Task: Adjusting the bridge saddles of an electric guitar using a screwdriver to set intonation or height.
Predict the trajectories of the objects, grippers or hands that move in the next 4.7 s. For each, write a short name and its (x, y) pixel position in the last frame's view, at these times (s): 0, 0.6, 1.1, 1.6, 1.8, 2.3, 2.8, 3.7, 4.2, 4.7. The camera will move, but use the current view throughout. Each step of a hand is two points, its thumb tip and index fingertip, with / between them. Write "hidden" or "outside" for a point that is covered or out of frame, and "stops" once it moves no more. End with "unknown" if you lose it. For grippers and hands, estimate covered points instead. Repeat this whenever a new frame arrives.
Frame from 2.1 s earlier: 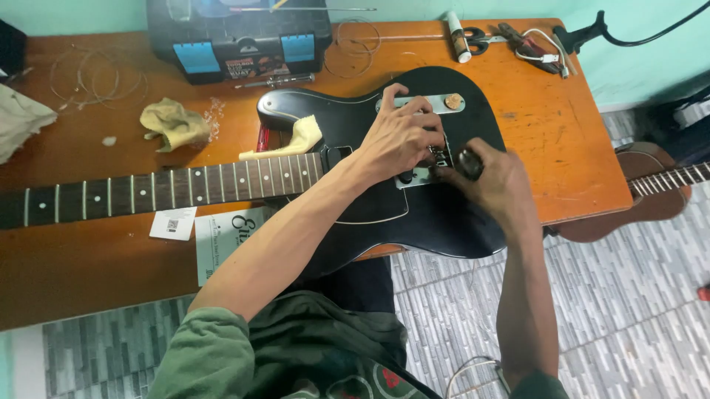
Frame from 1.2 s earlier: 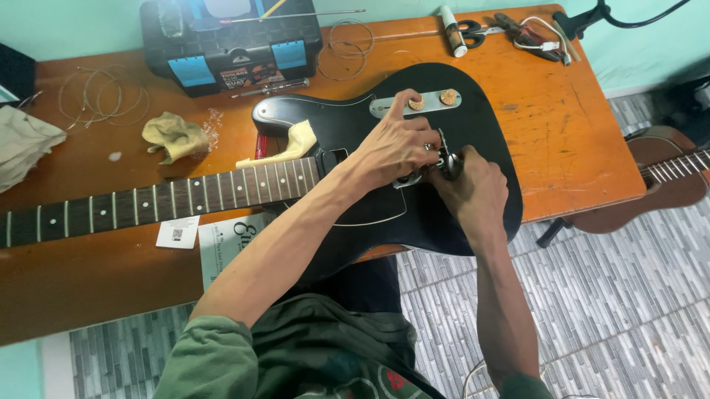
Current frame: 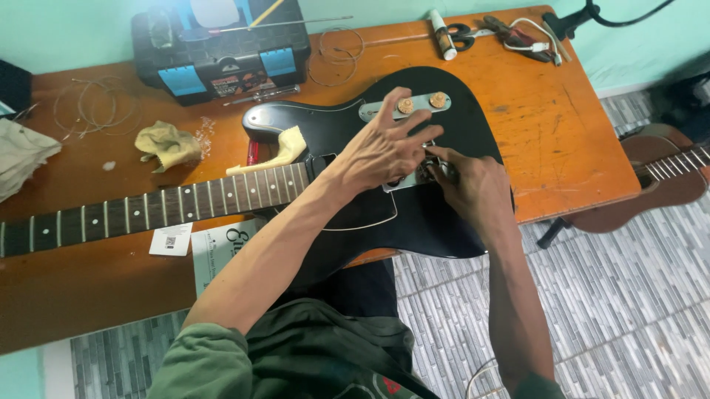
small metal pliers: (446, 170) (441, 161) (442, 169) (442, 168) (441, 171) (462, 171) (448, 181) (438, 195) (449, 195) (461, 179)
left hand: (420, 139)/(423, 145) (415, 161)/(420, 153) (416, 145)/(416, 148) (417, 135)/(416, 140) (420, 140)/(417, 145) (421, 162)/(418, 153) (421, 148)/(415, 151) (416, 141)/(412, 140) (416, 139)/(411, 150) (415, 149)/(411, 148)
right hand: (435, 172)/(431, 154) (419, 176)/(431, 151) (420, 173)/(442, 159) (422, 175)/(441, 158) (420, 174)/(441, 159) (438, 178)/(453, 153) (435, 180)/(437, 174) (446, 199)/(429, 177) (450, 199)/(436, 173) (457, 182)/(447, 154)

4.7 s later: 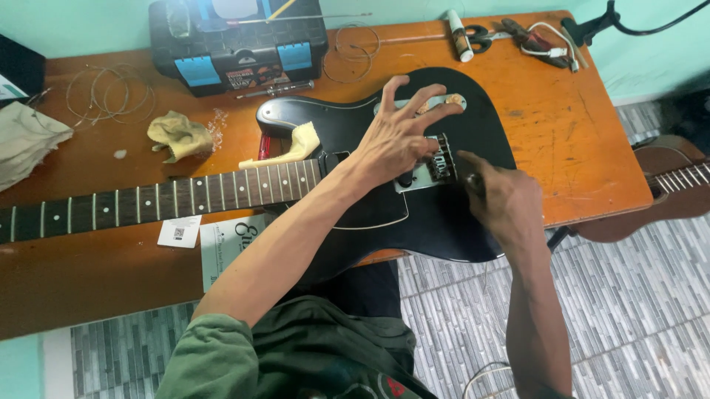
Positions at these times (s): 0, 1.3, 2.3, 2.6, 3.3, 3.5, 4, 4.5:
small metal pliers: (475, 184) (462, 151) (455, 151) (472, 156) (465, 157) (456, 160) (459, 152) (454, 147)
right hand: (470, 187)/(462, 158) (439, 160)/(453, 157) (447, 168)/(457, 156) (454, 157)/(461, 160) (442, 161)/(443, 148) (442, 167)/(434, 153) (439, 155)/(438, 152) (441, 158)/(450, 166)

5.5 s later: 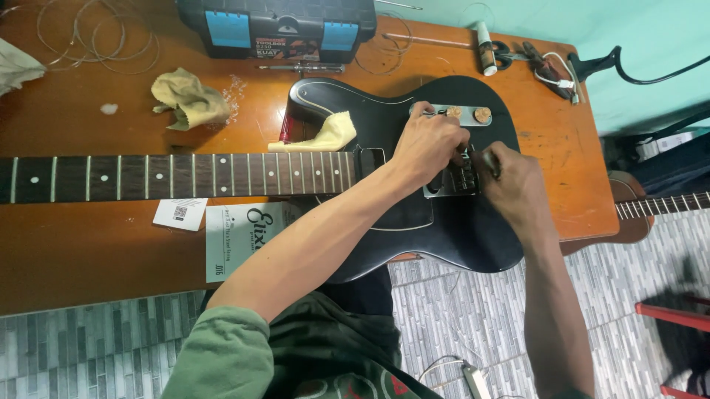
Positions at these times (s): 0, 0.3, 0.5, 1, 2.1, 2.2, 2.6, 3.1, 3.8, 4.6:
small metal pliers: (491, 164) (482, 163) (477, 163) (507, 160) (481, 166) (480, 165) (480, 160) (482, 156) (506, 156) (474, 154)
right hand: (477, 157)/(485, 168) (468, 163)/(472, 158) (467, 164)/(477, 161) (488, 146)/(488, 155) (465, 169)/(475, 174) (467, 166)/(476, 174) (473, 167)/(476, 172) (475, 163)/(479, 170) (490, 157)/(489, 156) (461, 157)/(474, 166)

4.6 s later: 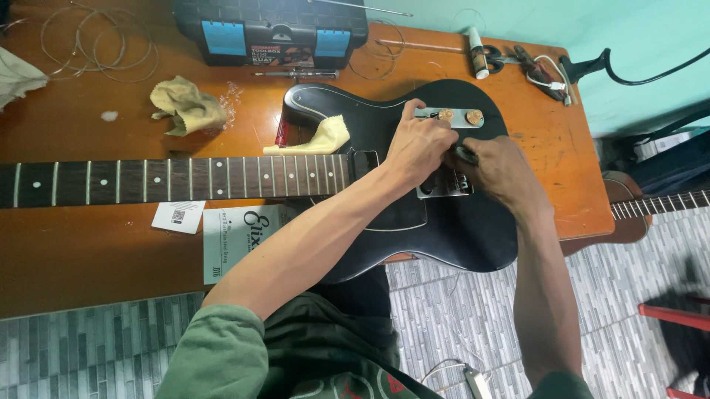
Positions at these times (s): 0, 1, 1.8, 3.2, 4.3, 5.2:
small metal pliers: (466, 155) (491, 165) (472, 191) (473, 183) (486, 176) (473, 182)
left hand: (447, 150)/(446, 148) (452, 155)/(448, 149) (451, 162)/(453, 162) (461, 154)/(449, 167) (461, 156)/(454, 159) (467, 152)/(489, 161)
right hand: (453, 159)/(466, 167) (478, 173)/(462, 159) (450, 197)/(465, 179) (452, 197)/(465, 165) (472, 183)/(467, 156) (465, 186)/(475, 162)

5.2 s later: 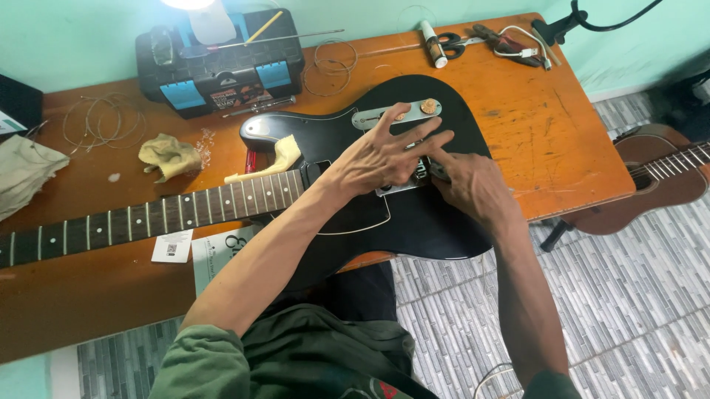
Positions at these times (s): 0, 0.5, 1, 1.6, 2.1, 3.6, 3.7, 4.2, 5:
small metal pliers: (439, 171) (437, 178) (438, 185) (439, 183) (438, 181) (432, 167) (439, 165) (447, 150) (441, 161)
left hand: (412, 144)/(435, 148) (407, 136)/(400, 142) (403, 139)/(402, 135) (407, 131)/(415, 129) (383, 132)/(403, 149) (405, 152)/(400, 148) (402, 149)/(399, 140) (401, 132)/(403, 134) (410, 143)/(424, 140)
right hand: (433, 177)/(435, 151) (433, 184)/(419, 157) (436, 185)/(422, 167) (441, 189)/(420, 168) (434, 187)/(417, 159) (407, 169)/(428, 155) (411, 165)/(426, 154) (437, 152)/(423, 137) (422, 161)/(416, 148)

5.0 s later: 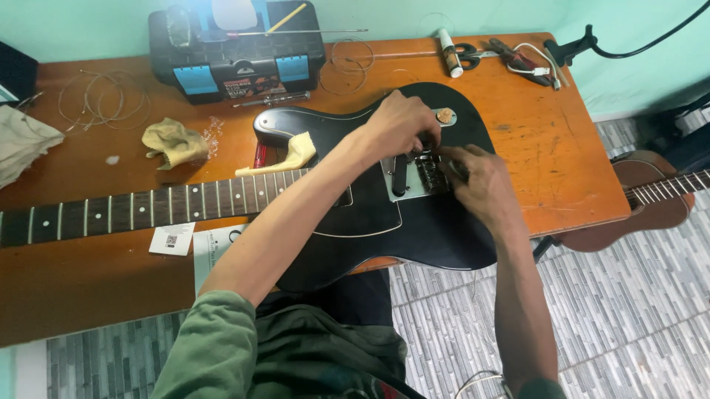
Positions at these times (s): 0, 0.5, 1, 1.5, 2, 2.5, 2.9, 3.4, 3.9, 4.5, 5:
small metal pliers: (458, 170) (449, 167) (447, 164) (435, 156) (452, 157) (440, 176) (434, 172) (432, 171) (434, 171) (441, 170) (446, 156)
left hand: (425, 149)/(439, 147) (425, 144)/(421, 135) (419, 141)/(418, 138) (408, 133)/(420, 127) (423, 133)/(427, 141) (421, 157)/(420, 155) (422, 160)/(421, 159) (420, 152)/(419, 150) (425, 130)/(425, 144) (427, 152)/(422, 151) (419, 152)/(421, 150)
right hand: (439, 168)/(434, 155) (433, 165)/(428, 155) (439, 161)/(432, 161) (455, 159)/(431, 148) (441, 151)/(441, 146) (420, 173)/(448, 173) (425, 173)/(447, 175) (420, 174)/(445, 174) (424, 172)/(444, 172) (420, 167)/(442, 163) (447, 159)/(441, 157)

